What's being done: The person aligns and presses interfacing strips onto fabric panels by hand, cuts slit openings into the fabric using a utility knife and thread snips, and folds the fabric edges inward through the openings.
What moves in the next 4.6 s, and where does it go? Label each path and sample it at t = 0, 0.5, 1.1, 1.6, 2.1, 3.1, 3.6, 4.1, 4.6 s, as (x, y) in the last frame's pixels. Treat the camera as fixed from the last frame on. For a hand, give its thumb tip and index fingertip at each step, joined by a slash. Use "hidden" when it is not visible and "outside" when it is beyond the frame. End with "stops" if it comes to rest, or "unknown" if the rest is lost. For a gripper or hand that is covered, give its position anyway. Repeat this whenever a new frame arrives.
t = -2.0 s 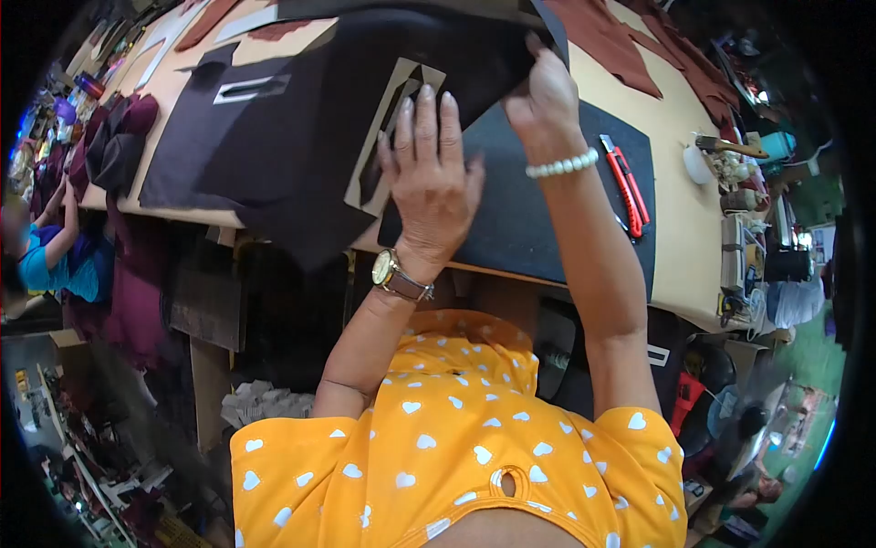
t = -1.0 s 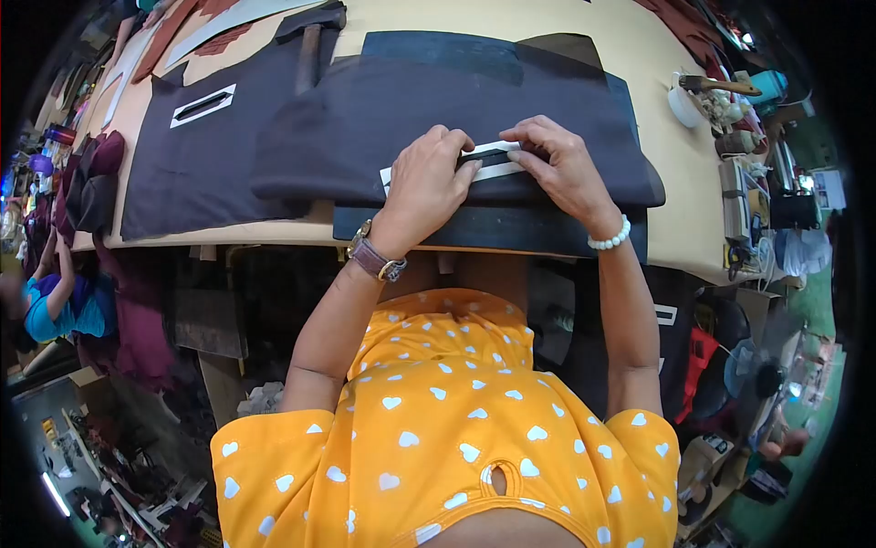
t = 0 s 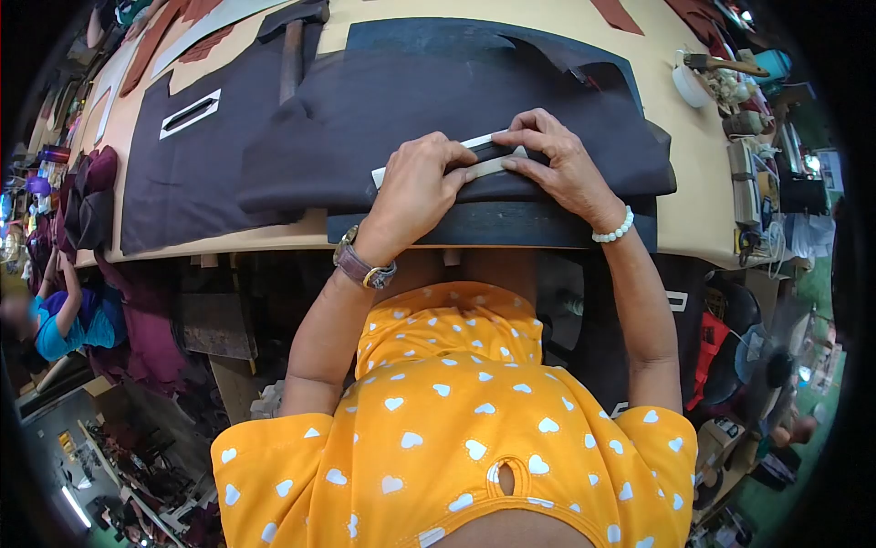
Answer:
dark brown fabric panel with white interfacing frame: (458, 110) (445, 107) (420, 118) (418, 110) (410, 118) (451, 119) (337, 132) (258, 90) (182, 11)
left hand: (468, 169)/(467, 154) (463, 178)/(463, 165) (399, 207)/(394, 195) (397, 210)/(384, 198) (382, 215)/(367, 205) (345, 76)/(333, 75) (152, 134)/(153, 129) (109, 61)/(111, 63) (54, 121)/(54, 108)
right hand: (507, 164)/(500, 140) (478, 153)/(481, 108) (434, 178)/(434, 124) (403, 194)/(401, 138) (410, 186)/(405, 136) (364, 54)/(362, 32) (483, 80)/(475, 65) outside outside

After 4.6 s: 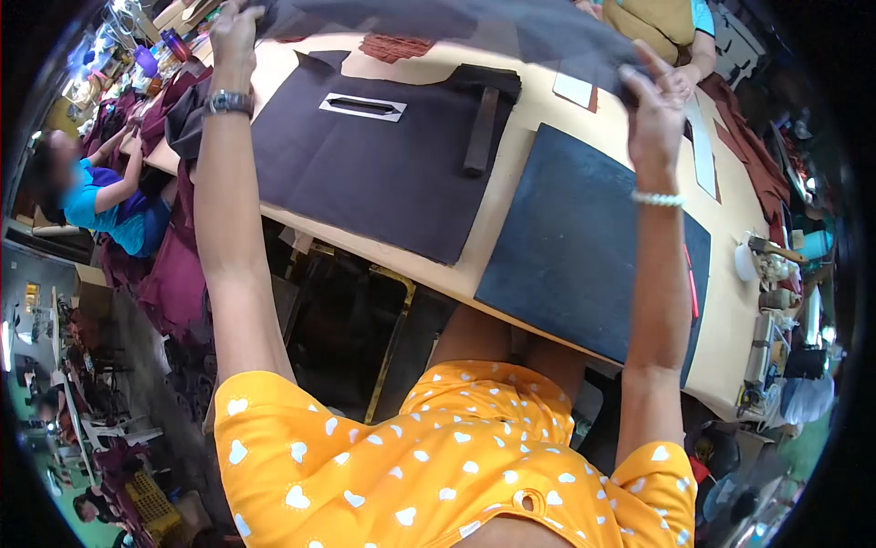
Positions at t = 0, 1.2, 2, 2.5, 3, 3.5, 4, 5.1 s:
dark brown fabric panel with white interfacing frame: (445, 21) (375, 165) (378, 160) (367, 152) (377, 156) stops
dark brown fabric panel with white interfacing frame: hidden hidden hidden hidden hidden hidden (677, 493) (594, 518)
hammer with wooden handle: (485, 116) hidden hidden hidden (497, 83) (482, 96) (513, 112) (513, 112)
left hand: (252, 5)/outside (291, 136)/(274, 113) (405, 120)/(402, 98) (434, 126)/(412, 98) (439, 132)/(413, 101) unknown
right hand: (627, 66)/(630, 44) (444, 239)/(455, 204) (505, 187)/(505, 146) (483, 125)/(517, 95) (498, 136)/(504, 102) (465, 128)/(481, 111) (604, 317)/(626, 296) (608, 504)/(616, 504)

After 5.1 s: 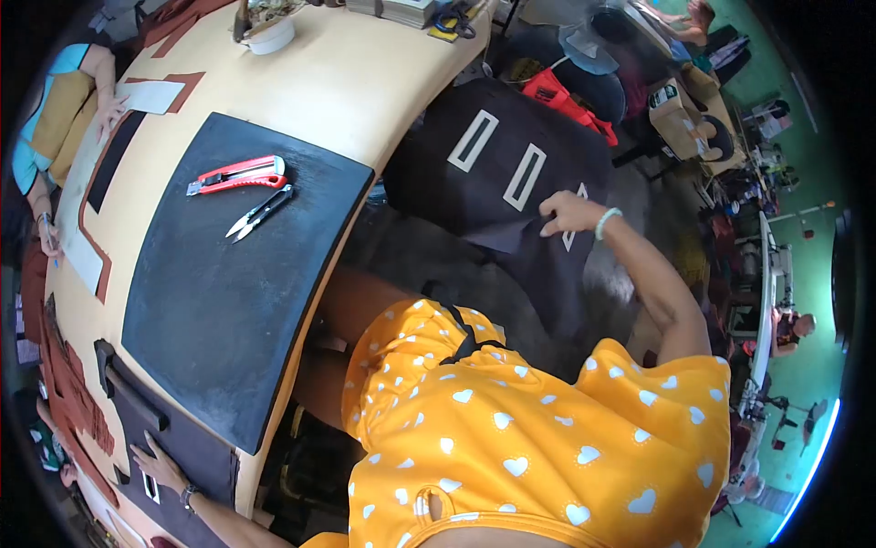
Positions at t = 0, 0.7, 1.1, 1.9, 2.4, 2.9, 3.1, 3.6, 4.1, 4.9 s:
dark brown fabric panel with white interfacing frame: (561, 253) (201, 405) (182, 412) (185, 383) (198, 382) (214, 339) stops
red utility knife: (239, 175) (239, 175) (239, 175) (239, 175) (239, 175) (239, 175) (239, 175) (225, 183) (182, 330) (168, 335)
black thread snips: (260, 214) (260, 214) (260, 214) (260, 214) (264, 220) (258, 313) (269, 223) (264, 232) stops
left hand: (149, 454)/(138, 430) (179, 372)/(171, 352) (93, 373)/(83, 360) (276, 300)/(221, 295) (288, 296)/(265, 290) (378, 230)/(316, 200) (380, 273)/(344, 247) (224, 329)/(164, 341) stops
right hand: (547, 233)/(550, 219) (177, 328)/(185, 320) (291, 308)/(298, 286) (222, 267)/(198, 238) (271, 221)/(268, 208) (268, 279)/(261, 270) (288, 211)/(279, 203) (234, 181)/(237, 155) (198, 325)/(167, 320) (181, 323)/(164, 326)

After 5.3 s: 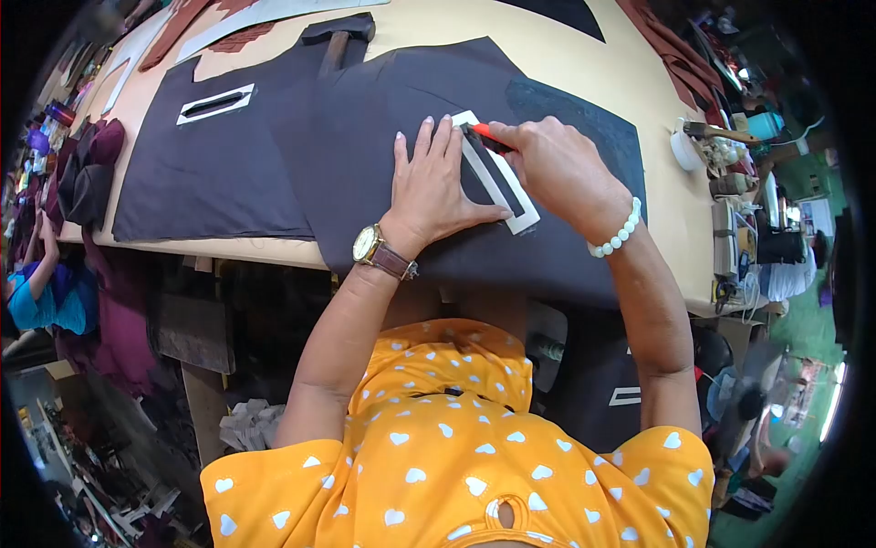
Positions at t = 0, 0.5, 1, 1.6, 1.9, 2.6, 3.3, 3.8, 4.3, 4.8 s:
dark brown fabric panel with white interfacing frame: (463, 178) (463, 178) (463, 178) (475, 179) (477, 185) (474, 199) (492, 205) (512, 209) (524, 224) (529, 233)
red utility knife: (495, 138) (529, 186) (550, 227) (611, 173) (618, 191) stops
black thread snips: (621, 250) (621, 250) (621, 250) (621, 250) (625, 247) (528, 191) (564, 253) (560, 259) (567, 263) (570, 269)
right hand: (514, 148)/(497, 131) (558, 214)/(537, 184) (566, 259)/(557, 224) (624, 182)/(627, 179) (622, 250)/(633, 242) (533, 177)/(522, 166) (571, 236)/(542, 218) (568, 239)/(547, 239) (572, 249)/(564, 256) (569, 255)/(567, 261)

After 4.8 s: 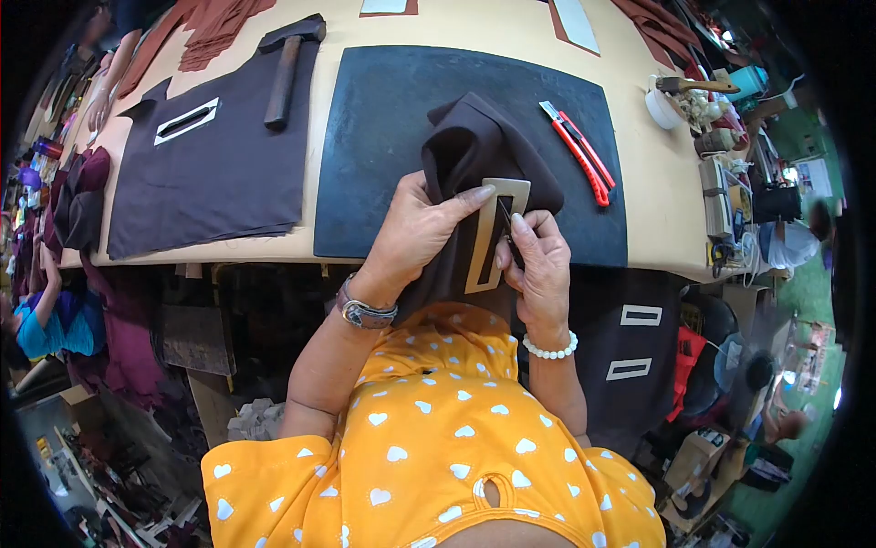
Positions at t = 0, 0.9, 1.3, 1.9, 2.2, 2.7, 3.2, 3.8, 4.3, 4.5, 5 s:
dark brown fabric panel with white interfacing frame: (479, 203) (487, 201) (492, 213) (484, 212) (479, 212) (476, 225) (480, 224) (416, 265) (199, 172) (163, 211) (442, 210)
black thread snips: (512, 233) (504, 248) (510, 248) (514, 271) (511, 269) (541, 205) (557, 246) (514, 280) (613, 203) (598, 209) (527, 255)
left hand: (488, 186)/(483, 185) (483, 203)/(484, 208) (488, 209)/(489, 205) (494, 214)/(470, 211) (483, 214)/(474, 209) (475, 226)/(480, 212) (505, 225)/(504, 196) (422, 260)/(468, 130) (148, 112)/(146, 111) (182, 137)/(173, 151) (492, 150)/(489, 148)
right hand: (518, 220)/(519, 227) (519, 233)/(512, 248) (518, 241)/(517, 250) (527, 249)/(520, 219) (520, 256)/(513, 227) (502, 207)/(510, 209) (514, 253)/(515, 236) (486, 280)/(486, 259) (610, 207)/(597, 193) (598, 212)/(585, 199) (533, 230)/(517, 226)

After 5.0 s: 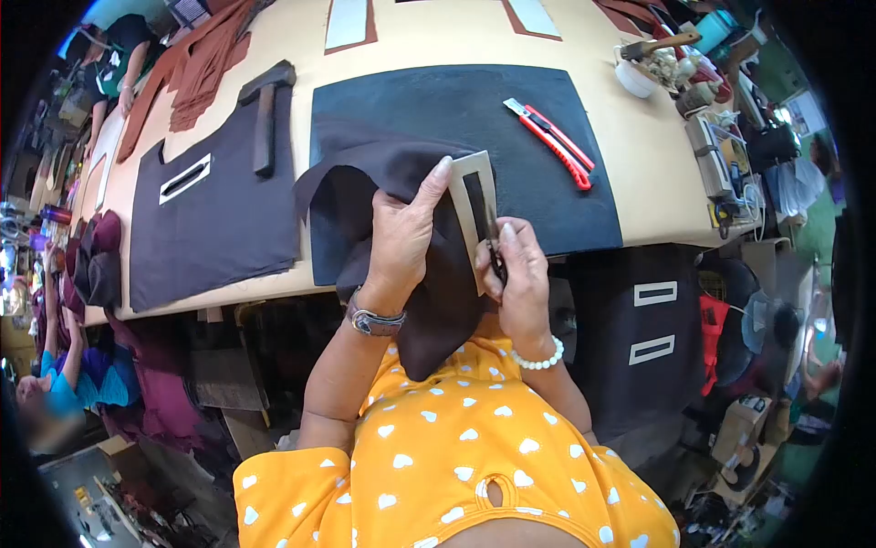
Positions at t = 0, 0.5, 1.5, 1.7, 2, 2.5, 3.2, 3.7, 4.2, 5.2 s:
dark brown fabric panel with white interfacing frame: (411, 226) (403, 228) (399, 215) (399, 220) (398, 225) (406, 214) (393, 204) (391, 205) (370, 211) (364, 215)
black thread snips: (495, 253) (487, 245) (480, 269) (484, 266) (484, 262) (503, 261) (556, 208) stops
left hand: (445, 161)/(446, 159) (451, 192)/(453, 190) (454, 203)/(454, 199) (456, 211)/(457, 208) (454, 218)/(455, 210) (459, 201)/(455, 190) (454, 198)/(462, 190) (433, 188)/(435, 180) (376, 172)/(376, 158) (443, 234)/(445, 224)
right hand: (503, 228)/(489, 227) (500, 225)/(496, 229) (499, 252)/(490, 263) (503, 244)/(494, 256) (499, 243)/(497, 254) (508, 240)/(515, 244) (474, 203)/(473, 195) (478, 190)/(481, 170) (473, 259)/(479, 212) (499, 232)/(491, 202)

